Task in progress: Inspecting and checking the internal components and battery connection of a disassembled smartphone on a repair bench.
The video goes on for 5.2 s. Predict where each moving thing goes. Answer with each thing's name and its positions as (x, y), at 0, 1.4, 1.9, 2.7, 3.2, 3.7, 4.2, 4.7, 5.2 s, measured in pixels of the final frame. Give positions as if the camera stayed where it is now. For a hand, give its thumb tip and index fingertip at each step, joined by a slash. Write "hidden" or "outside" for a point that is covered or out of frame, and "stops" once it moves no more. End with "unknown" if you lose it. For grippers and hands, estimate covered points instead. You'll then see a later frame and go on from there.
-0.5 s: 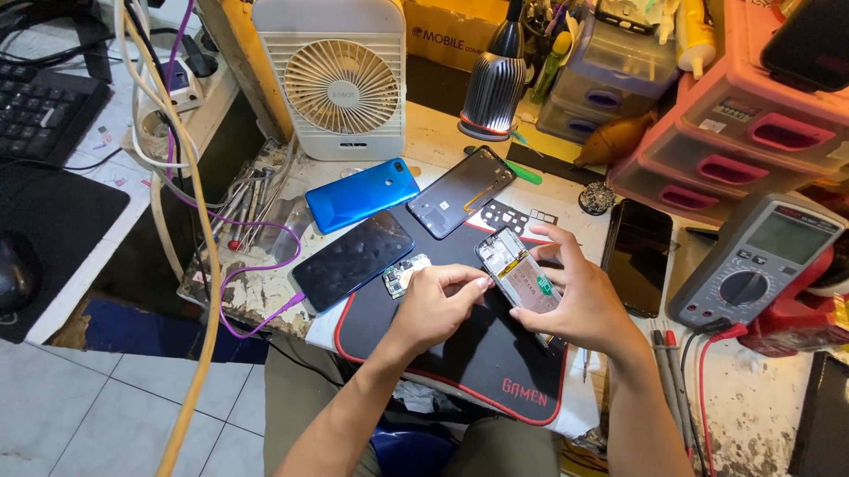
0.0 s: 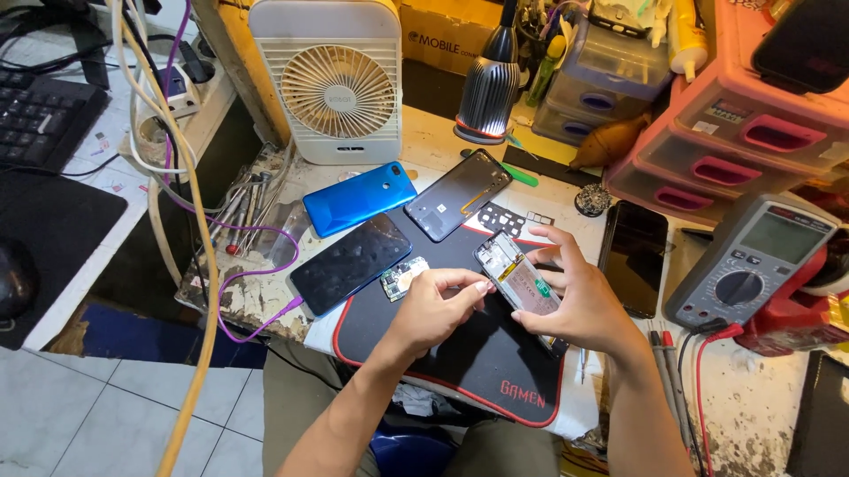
left hand: (482, 286)/(495, 287) (494, 300)/(506, 293) (492, 296)/(505, 283) (489, 283)/(502, 274) (483, 267)/(495, 260) (479, 261)/(488, 251) (481, 271)/(491, 260) (481, 269)/(493, 262) (456, 250)/(469, 242)
right hand: (519, 321)/(531, 231) (518, 309)/(538, 227) (509, 306)/(539, 226) (509, 304)/(538, 226) (506, 301)/(541, 225) (503, 305)/(537, 226) (503, 306)/(537, 227) (504, 305)/(536, 226) (509, 300)/(533, 226)

